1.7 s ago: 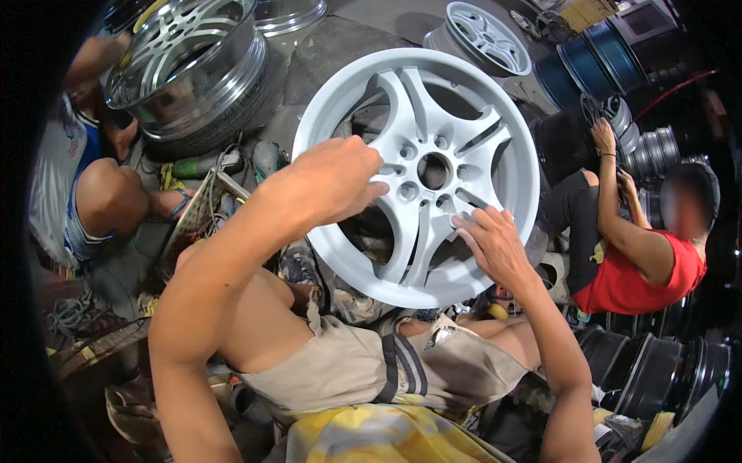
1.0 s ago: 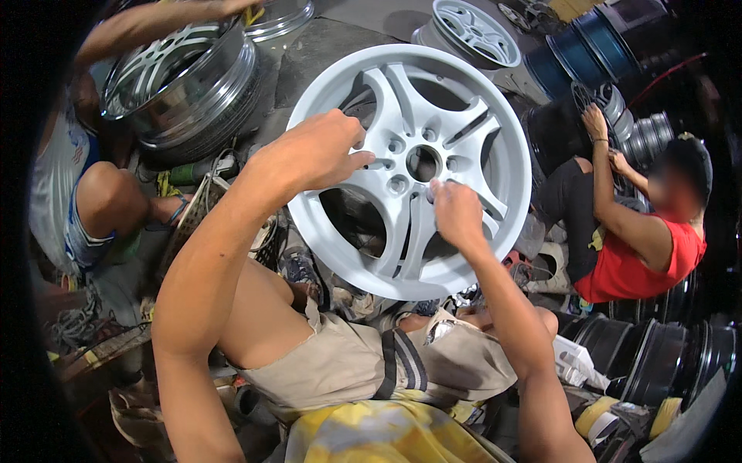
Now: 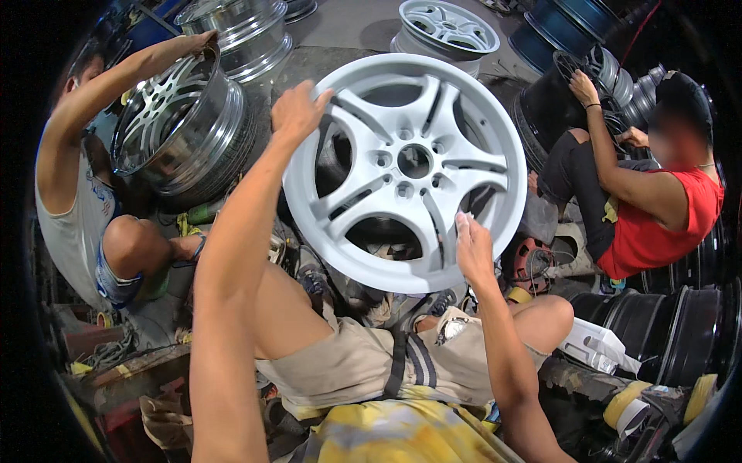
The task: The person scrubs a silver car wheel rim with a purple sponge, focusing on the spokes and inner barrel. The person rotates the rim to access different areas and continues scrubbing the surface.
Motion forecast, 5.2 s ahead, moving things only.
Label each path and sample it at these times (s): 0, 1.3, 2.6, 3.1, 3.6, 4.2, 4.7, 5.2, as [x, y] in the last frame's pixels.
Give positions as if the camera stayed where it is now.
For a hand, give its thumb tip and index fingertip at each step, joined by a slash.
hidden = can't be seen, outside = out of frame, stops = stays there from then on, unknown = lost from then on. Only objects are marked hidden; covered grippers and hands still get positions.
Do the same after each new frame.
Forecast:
small purple sponge: [465, 219] [436, 261] [418, 208] [424, 242] [425, 273] [442, 267] [366, 268] [308, 195]
left hand: [329, 94]/[307, 100] [307, 96]/[294, 104] [303, 95]/[286, 108] [318, 94]/[311, 93] [341, 113]/[332, 110] [340, 118]/[329, 115] [280, 100]/[271, 108] [289, 103]/[279, 110]
right hand: [463, 214]/[457, 225] [446, 272]/[453, 268] [418, 218]/[418, 222] [423, 244]/[425, 252] [433, 283]/[430, 276] [453, 274]/[452, 272] [372, 271]/[380, 273] [314, 191]/[320, 196]

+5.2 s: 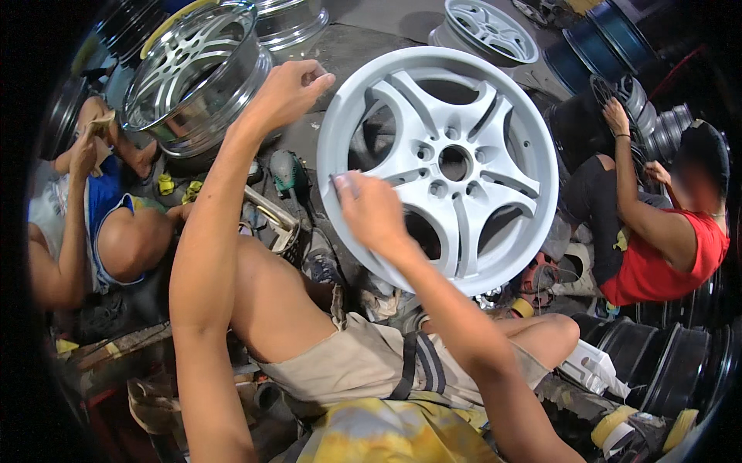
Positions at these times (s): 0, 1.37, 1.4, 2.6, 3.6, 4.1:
small purple sponge: [339, 179] [511, 164] [510, 164] [455, 206] [484, 228] [463, 204]
left hand: [332, 78]/[318, 83] [328, 153]/[304, 183] [327, 148]/[303, 175] [373, 64]/[351, 66] [356, 66]/[339, 68] [383, 66]/[367, 66]
right hand: [347, 177]/[351, 182] [512, 164]/[507, 163] [512, 164]/[507, 164] [454, 212]/[458, 214] [479, 233]/[478, 233] [478, 229]/[473, 222]

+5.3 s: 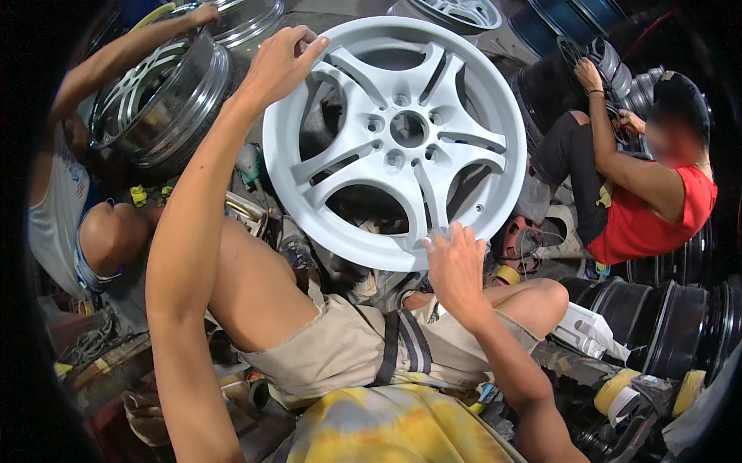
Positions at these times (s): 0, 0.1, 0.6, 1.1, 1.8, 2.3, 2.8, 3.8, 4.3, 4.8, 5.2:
small purple sponge: [430, 241] [429, 234] [415, 202] [413, 184] [407, 251] [403, 258] [467, 209] [469, 225] [502, 178] [546, 144] [515, 135]
left hand: [324, 40]/[310, 43] [324, 41]/[311, 42] [316, 43]/[304, 45] [315, 47]/[305, 51] [332, 45]/[319, 44] [319, 50]/[306, 50] [318, 52]/[305, 53] [337, 80]/[322, 80] [330, 73]/[314, 75] [271, 82]/[252, 94] [272, 144]/[262, 170]
right hand: [430, 240]/[433, 238] [427, 239]/[430, 240] [417, 205]/[417, 206] [409, 194]/[411, 198] [414, 259]/[416, 257] [424, 260]/[426, 258] [477, 212]/[479, 210] [473, 226]/[481, 225] [498, 201]/[503, 203] [546, 143]/[537, 142] [515, 127]/[508, 134]

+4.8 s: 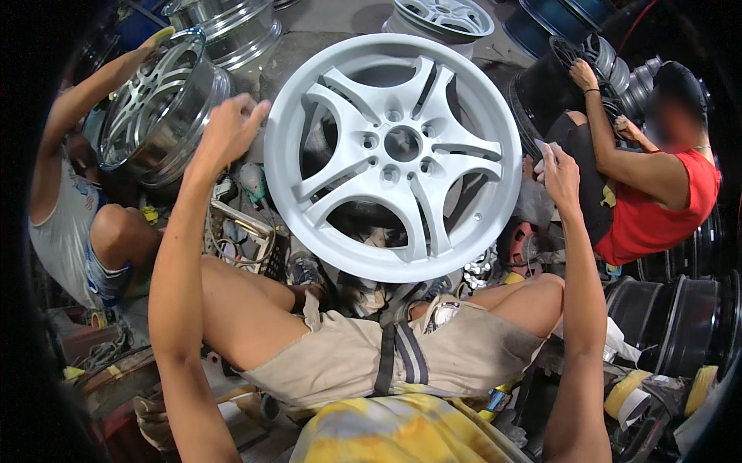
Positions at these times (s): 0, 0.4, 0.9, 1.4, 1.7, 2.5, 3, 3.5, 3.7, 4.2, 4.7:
pale silver five-spoke wheel rim: [398, 150] [398, 154] [405, 136] stops
small purple sponge: [544, 148] [512, 142] [496, 215] [436, 163] [457, 178] [473, 218] [438, 166] [468, 214] [472, 210] [445, 229] [411, 239]
left hand: [269, 107]/[253, 118] [275, 164]/[267, 190] [305, 66]/[291, 61] [341, 75]/[338, 55] [343, 100]/[338, 82] [364, 101]/[345, 97] [358, 99]/[340, 97] [351, 97]/[333, 95] [350, 98]/[332, 94] [353, 98]/[337, 93] [350, 113]/[334, 101]
right hand: [543, 148]/[535, 147] [511, 134]/[506, 142] [494, 207]/[482, 222] [440, 171]/[441, 167] [451, 179]/[453, 181] [470, 219]/[472, 216] [443, 169]/[450, 177] [467, 220]/[471, 222] [472, 214]/[476, 219] [447, 229]/[453, 227] [411, 239]/[421, 244]

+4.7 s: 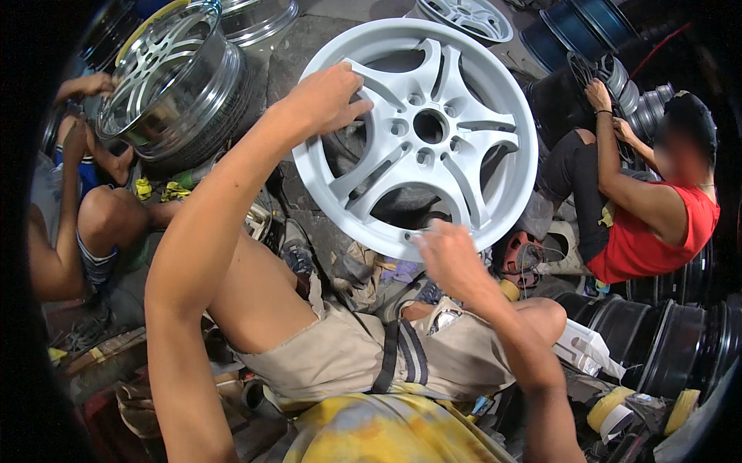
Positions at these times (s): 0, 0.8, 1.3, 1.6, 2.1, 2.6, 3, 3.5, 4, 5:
small purple sponge: [417, 238] [452, 207] [437, 190] [397, 171] [539, 167] [523, 226] [515, 186] [514, 158] [508, 163] [496, 227]
left hand: [370, 103]/[353, 88] [370, 152]/[343, 144] [364, 121]/[345, 119] [345, 86]/[329, 92] [351, 108]/[332, 112] [394, 192]/[376, 162] [437, 262]/[413, 231] [414, 275]/[395, 231] [421, 289]/[412, 248] [426, 232]/[408, 218]
right hand: [418, 239]/[426, 244] [458, 210]/[453, 201] [433, 200]/[444, 186] [404, 189]/[409, 180] [525, 170]/[534, 165] [520, 226]/[516, 217] [514, 199]/[514, 190] [508, 172]/[513, 173] [501, 184]/[506, 177] [500, 211]/[503, 216]

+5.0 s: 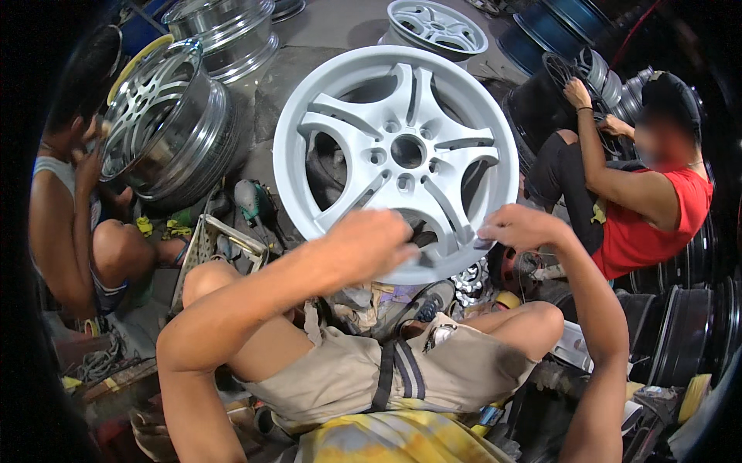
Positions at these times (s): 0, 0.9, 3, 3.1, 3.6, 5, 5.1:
small purple sponge: [483, 241] [460, 172] [507, 246] [514, 232] [415, 204] [403, 219] [436, 213]
left hand: [410, 254]/[393, 243] [358, 183]/[346, 155] [317, 82]/[307, 70] [319, 81]/[311, 70] [365, 108]/[338, 130] [376, 106]/[350, 122] [375, 105]/[348, 124]
right hand: [485, 225]/[489, 229] [461, 183]/[464, 179] [499, 235]/[491, 240] [504, 233]/[501, 227] [413, 209]/[415, 197] [413, 231]/[407, 219] [443, 223]/[440, 213]

